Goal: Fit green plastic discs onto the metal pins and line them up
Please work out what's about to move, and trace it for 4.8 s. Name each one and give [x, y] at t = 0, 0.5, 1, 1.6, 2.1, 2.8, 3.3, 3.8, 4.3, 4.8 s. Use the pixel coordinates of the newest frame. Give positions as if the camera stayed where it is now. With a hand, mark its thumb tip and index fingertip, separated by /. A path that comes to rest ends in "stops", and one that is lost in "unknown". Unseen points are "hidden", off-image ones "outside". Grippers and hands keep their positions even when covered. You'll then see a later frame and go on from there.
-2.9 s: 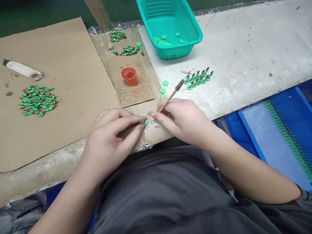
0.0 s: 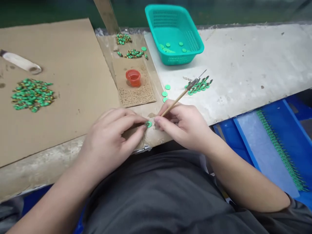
wooden glue applicator with needle tip: [181, 96] [188, 93] [182, 92] [156, 110] [180, 101] [183, 102] [167, 91] [201, 95] [196, 100] [191, 105]
small green and gold figurine pin: [147, 124] [149, 125] [149, 125] [149, 125] [149, 125] [149, 126] [147, 127] [145, 128] [156, 123] [92, 118]
green plastic disc: [149, 124] [149, 128] [150, 130] [149, 129] [148, 128] [147, 128] [146, 128] [145, 129] [124, 131] hidden
left hand: [144, 126]/[149, 124] [147, 126]/[151, 125] [146, 124]/[150, 123] [145, 125]/[149, 126] [146, 125]/[149, 125] [145, 124]/[149, 126] [145, 124]/[148, 129] [143, 128]/[149, 124] [152, 124]/[155, 125] [90, 102]/[112, 113]
right hand: [154, 119]/[156, 125] [150, 120]/[156, 128] [149, 122]/[157, 130] [146, 126]/[139, 131] [150, 122]/[152, 127] [149, 124]/[151, 128] [145, 122]/[154, 130] [165, 113]/[170, 118] [166, 114]/[168, 119] [164, 114]/[165, 126]

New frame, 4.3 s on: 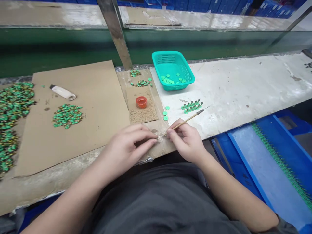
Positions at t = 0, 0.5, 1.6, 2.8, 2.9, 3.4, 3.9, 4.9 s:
wooden glue applicator with needle tip: [189, 120] [185, 124] [214, 134] [255, 139] [261, 142] [198, 127] [168, 90] [148, 84]
small green and gold figurine pin: [158, 138] [126, 138] [191, 104] [203, 107] stops
green plastic disc: [144, 144] [129, 146] hidden [200, 109] stops
green plastic disc: [166, 118] [166, 118] hidden [159, 119] [159, 118] [145, 137] [148, 139] hidden
left hand: [155, 139]/[158, 140] [127, 130]/[131, 133] [196, 102]/[190, 106] [169, 110]/[165, 104] [170, 110]/[165, 105] [140, 139]/[143, 137] [138, 152]/[147, 141] unknown
right hand: [166, 131]/[168, 135] [164, 131]/[165, 140] [201, 141]/[198, 146] [240, 140]/[239, 135] [242, 140]/[239, 135] [189, 121]/[190, 122] [152, 94]/[155, 102] [136, 91]/[140, 99]

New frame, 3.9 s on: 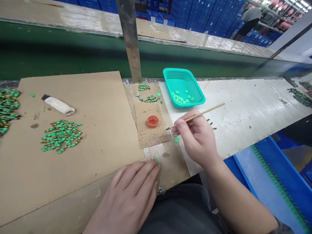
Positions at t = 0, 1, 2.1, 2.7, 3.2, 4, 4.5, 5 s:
wooden glue applicator with needle tip: [194, 117] [169, 107] [188, 167] [187, 165] [194, 130] [165, 101] [165, 102] [191, 141]
right hand: [175, 119]/[177, 127] [154, 112]/[157, 121] [165, 166]/[165, 170] [163, 165]/[164, 170] [169, 135]/[169, 138] [150, 110]/[159, 118] [151, 110]/[159, 118] [169, 143]/[169, 147]

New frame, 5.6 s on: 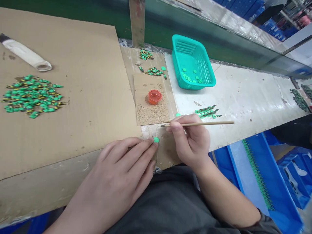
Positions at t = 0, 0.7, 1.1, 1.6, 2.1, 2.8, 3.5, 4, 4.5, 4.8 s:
wooden glue applicator with needle tip: [195, 124] [191, 135] [195, 135] [208, 130] [192, 152] [186, 158] [181, 156] [183, 157] [186, 165] [196, 161]
small green and gold figurine pin: hidden hidden hidden hidden hidden hidden hidden outside [104, 169] [160, 166]
left hand: [151, 161]/[160, 148] [151, 162]/[159, 147] [151, 161]/[162, 146] [152, 160]/[161, 146] [150, 160]/[160, 152] outside outside outside [64, 184]/[100, 141] [148, 174]/[158, 165]
right hand: [170, 126]/[170, 130] [167, 138]/[168, 144] [171, 138]/[172, 142] [190, 128]/[183, 131] [173, 143]/[164, 144] [163, 154]/[161, 152] [163, 151]/[160, 150] [165, 151]/[161, 151] [152, 170]/[147, 174] [161, 160]/[162, 168]

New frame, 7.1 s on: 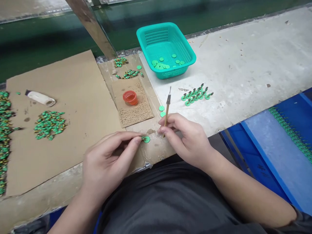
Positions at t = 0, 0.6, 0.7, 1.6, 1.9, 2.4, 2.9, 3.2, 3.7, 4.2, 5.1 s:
wooden glue applicator with needle tip: [167, 109] [190, 115] [179, 125] [173, 136] [186, 133] [168, 111] [164, 114] [163, 115] [162, 105] [163, 135] [168, 115]
small green and gold figurine pin: [143, 138] hidden hidden [137, 156] hidden hidden hidden hidden hidden hidden [144, 138]
left hand: [138, 137]/[140, 139] [132, 155]/[140, 156] [131, 156]/[139, 157] [129, 157]/[136, 155] [131, 159]/[139, 154] [134, 159]/[142, 157] [135, 159]/[143, 157] [135, 158]/[142, 158] [135, 158]/[143, 156] unknown
right hand: [160, 129]/[158, 126] [174, 120]/[167, 125] [173, 125]/[165, 129] [171, 136]/[159, 134] [172, 129]/[165, 126] [141, 135]/[145, 141] [141, 135]/[144, 141] [141, 136]/[144, 142] [142, 125]/[148, 133] [167, 129]/[144, 112] [161, 127]/[156, 129]

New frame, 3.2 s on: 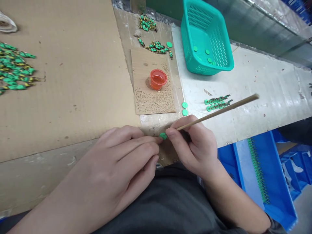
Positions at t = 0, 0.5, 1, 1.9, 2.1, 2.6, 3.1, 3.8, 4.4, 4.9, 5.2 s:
wooden glue applicator with needle tip: [209, 116] [225, 107] [216, 141] [218, 119] [219, 120] [219, 126] [215, 117] [197, 110] [199, 113] [203, 111] [204, 113]
right hand: [167, 131]/[170, 139] [184, 121]/[183, 131] [216, 134]/[206, 107] [208, 129]/[201, 130] [208, 133]/[201, 135] [208, 139]/[198, 139] [191, 135]/[188, 136] [167, 134]/[169, 132] [177, 136]/[171, 138] [177, 130]/[171, 137] [179, 133]/[172, 139]

